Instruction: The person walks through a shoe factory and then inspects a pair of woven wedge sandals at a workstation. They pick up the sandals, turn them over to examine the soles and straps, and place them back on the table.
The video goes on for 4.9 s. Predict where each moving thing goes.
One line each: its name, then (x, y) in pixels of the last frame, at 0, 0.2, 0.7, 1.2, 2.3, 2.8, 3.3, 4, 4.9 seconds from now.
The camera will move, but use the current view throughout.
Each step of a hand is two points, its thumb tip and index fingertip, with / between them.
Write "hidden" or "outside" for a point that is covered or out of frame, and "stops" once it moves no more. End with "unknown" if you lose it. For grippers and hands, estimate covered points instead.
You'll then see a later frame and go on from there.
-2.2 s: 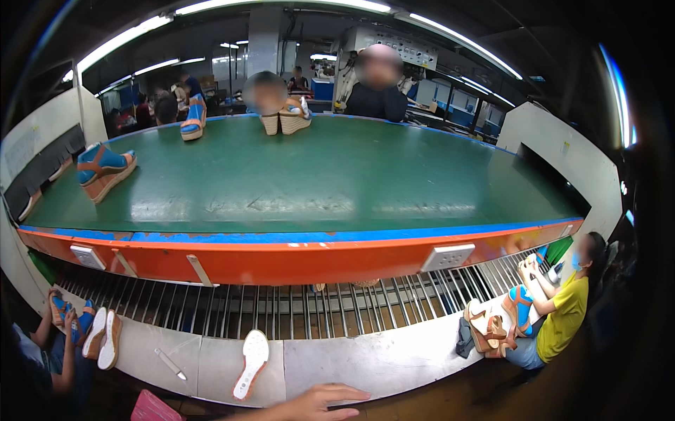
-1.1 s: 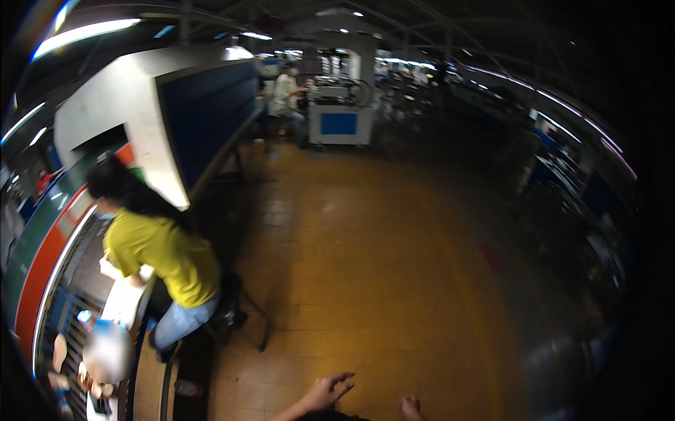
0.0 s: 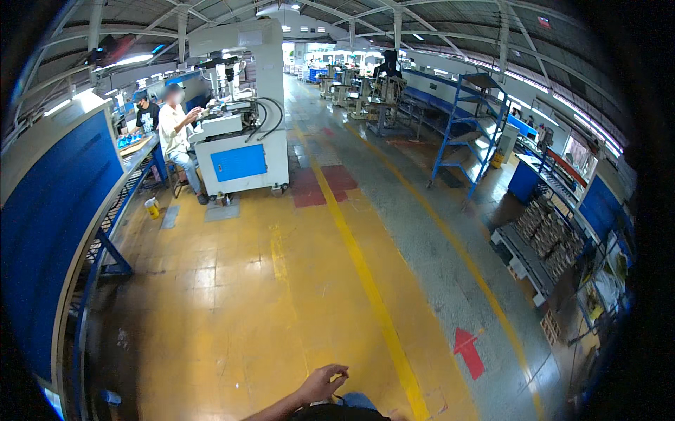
left hand: (344, 379)/(346, 372) (369, 288)/(369, 284) (348, 190)/(348, 197) (345, 133)/(345, 135) (325, 112)/(324, 115) (315, 115)/(314, 117) (313, 90)/(311, 92) (310, 89)/(308, 90) (306, 88)/(305, 89)
right hand: (387, 402)/(388, 402) (398, 379)/(400, 382) (368, 167)/(368, 167) (377, 197)/(378, 201) (350, 127)/(353, 131) (332, 93)/(332, 94) (333, 107)/(335, 109) (327, 100)/(329, 101) (320, 89)/(320, 90)

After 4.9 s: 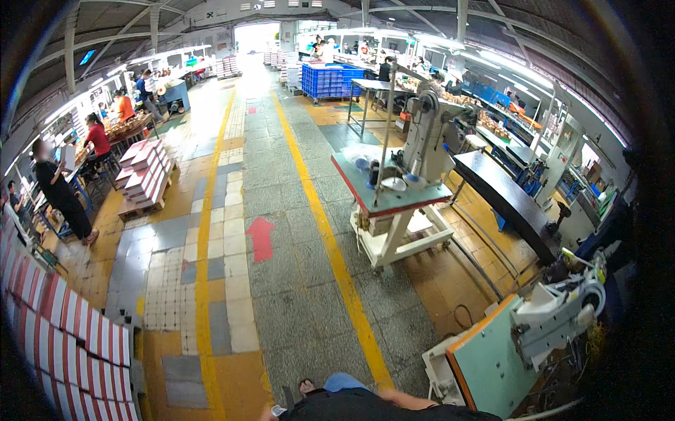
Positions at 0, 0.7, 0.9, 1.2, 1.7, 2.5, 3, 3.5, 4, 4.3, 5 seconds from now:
left hand: (279, 391)/(275, 392) (262, 238)/(262, 244) (263, 192)/(263, 197) (278, 101)/(279, 104) (284, 137)/(281, 140) (307, 101)/(304, 103) (316, 93)/(313, 95) (337, 76)/(337, 77) (355, 73)/(355, 74) (363, 71)/(364, 72) (373, 72)/(374, 73)
right hand: (375, 389)/(377, 391) (304, 163)/(305, 165) (309, 171)/(311, 176) (330, 193)/(333, 198) (320, 117)/(322, 121) (336, 102)/(341, 105) (339, 96)/(341, 98) (352, 96)/(353, 98) (359, 86)/(361, 89) (365, 81)/(366, 83) (383, 75)/(384, 76)

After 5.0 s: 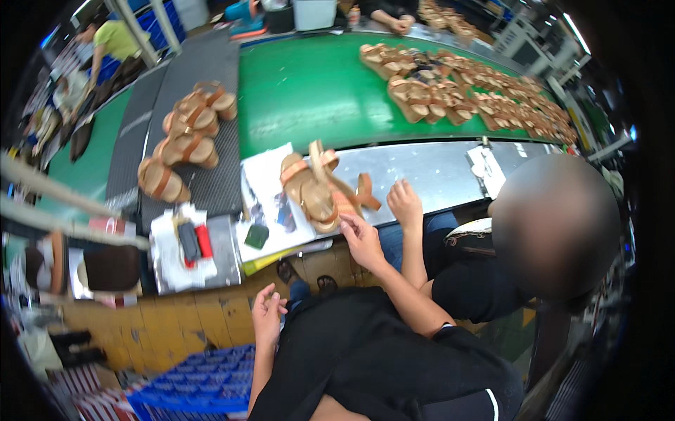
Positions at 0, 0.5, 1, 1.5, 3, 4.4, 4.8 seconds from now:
woven wedge sandal with tan and orange straps: (406, 100) (406, 100) (406, 100) (408, 100) (225, 153) (302, 164) (308, 172)
woven wedge sandal with tan and orange straps: (426, 101) (426, 101) (426, 101) (426, 96) (270, 140) (324, 108) (303, 96)
woven wedge sandal with tan and orange straps: (341, 189) (341, 189) (341, 189) (341, 189) (340, 181) (406, 171) (406, 171)
left hand: (276, 294)/(274, 285) (265, 219)/(267, 212) (264, 205)/(263, 201) (264, 206)/(262, 204) (207, 160)/(249, 152) (282, 167)/(321, 170) (298, 174)/(305, 178)
right hand: (343, 224)/(342, 216) (391, 154)/(393, 148) (433, 100)/(440, 100) (426, 101)/(429, 102) (353, 185)/(362, 188) (338, 153)/(338, 144) (318, 162)/(320, 155)

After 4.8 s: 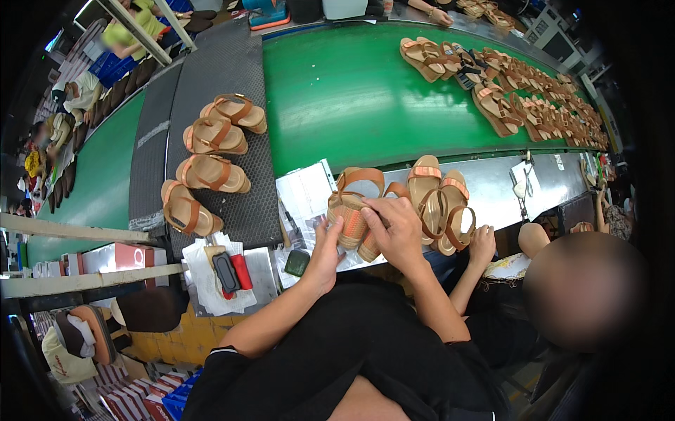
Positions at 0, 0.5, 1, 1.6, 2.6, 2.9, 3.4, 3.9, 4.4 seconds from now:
woven wedge sandal with tan and orange straps: (350, 210) (348, 202) (226, 155) (313, 198) (340, 230) (328, 234) (321, 234) (239, 276) (236, 327)
woven wedge sandal with tan and orange straps: (380, 229) (375, 206) stops
left hand: (340, 217)/(346, 212) (361, 220)/(328, 187) (233, 169)/(188, 160) (314, 206)/(281, 164) (355, 222)/(348, 167) (345, 214)/(344, 165) (329, 208)/(324, 168) (210, 253)/(200, 225) (187, 333)/(180, 315)
right hand: (366, 211)/(367, 201) (423, 187)/(428, 187) (366, 253)/(368, 247) (365, 227)/(365, 212) (370, 211)/(368, 198) (363, 199)/(354, 193) (337, 187)/(338, 195) (336, 221)/(331, 218) (323, 254)/(321, 250)

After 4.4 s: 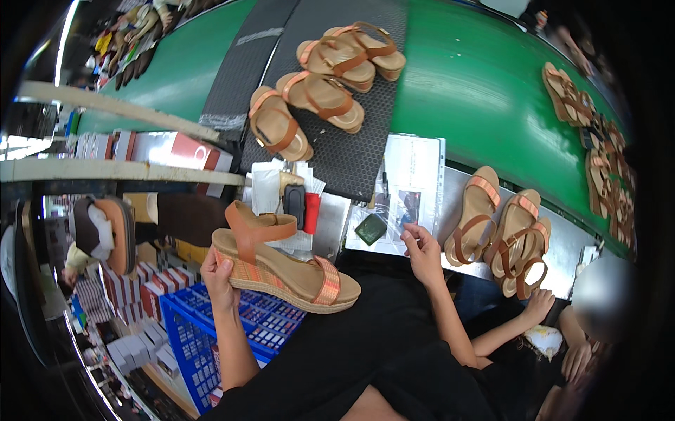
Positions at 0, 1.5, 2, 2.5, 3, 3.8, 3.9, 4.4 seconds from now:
woven wedge sandal with tan and orange straps: (283, 268) (249, 265) (256, 257) (274, 252) (341, 288) (403, 262) (421, 263) (461, 258)
left hand: (230, 259)/(228, 234) (199, 275)/(185, 246) (200, 277)/(181, 245) (227, 276)/(205, 244) (317, 292)/(318, 259) (381, 260)/(395, 218) (400, 261)/(417, 217) (438, 248)/(453, 205)
right hand: (404, 234)/(403, 227) (298, 240)/(299, 236) (301, 238)/(302, 232) (353, 250)/(357, 243) (418, 270)/(419, 264) (461, 236)/(462, 224) (476, 238)/(476, 226) (490, 272)/(516, 251)

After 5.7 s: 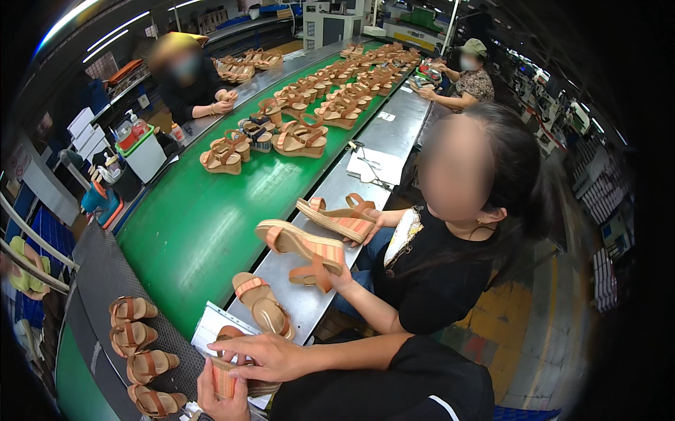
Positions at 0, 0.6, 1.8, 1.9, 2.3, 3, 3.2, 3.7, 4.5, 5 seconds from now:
woven wedge sandal with tan and orange straps: (232, 370) (170, 378) (216, 366) (217, 367) (220, 368) (220, 361) (225, 358) (226, 363) (244, 362) (238, 358)
left hand: (238, 374)/(208, 359) (148, 375)/(109, 385) (220, 358)/(190, 339) (220, 360)/(189, 340) (224, 360)/(194, 341) (229, 352)/(197, 337) (233, 352)/(202, 337) (233, 356)/(202, 341) (247, 356)/(222, 346) (247, 357)/(217, 344)
right hand: (236, 374)/(210, 344) (248, 339)/(234, 302) (217, 346)/(194, 307) (216, 348)/(192, 306) (217, 344)/(197, 303) (221, 338)/(219, 336) (224, 337)/(218, 327) (221, 340)/(207, 327) (235, 342)/(227, 336) (232, 336)/(226, 330)

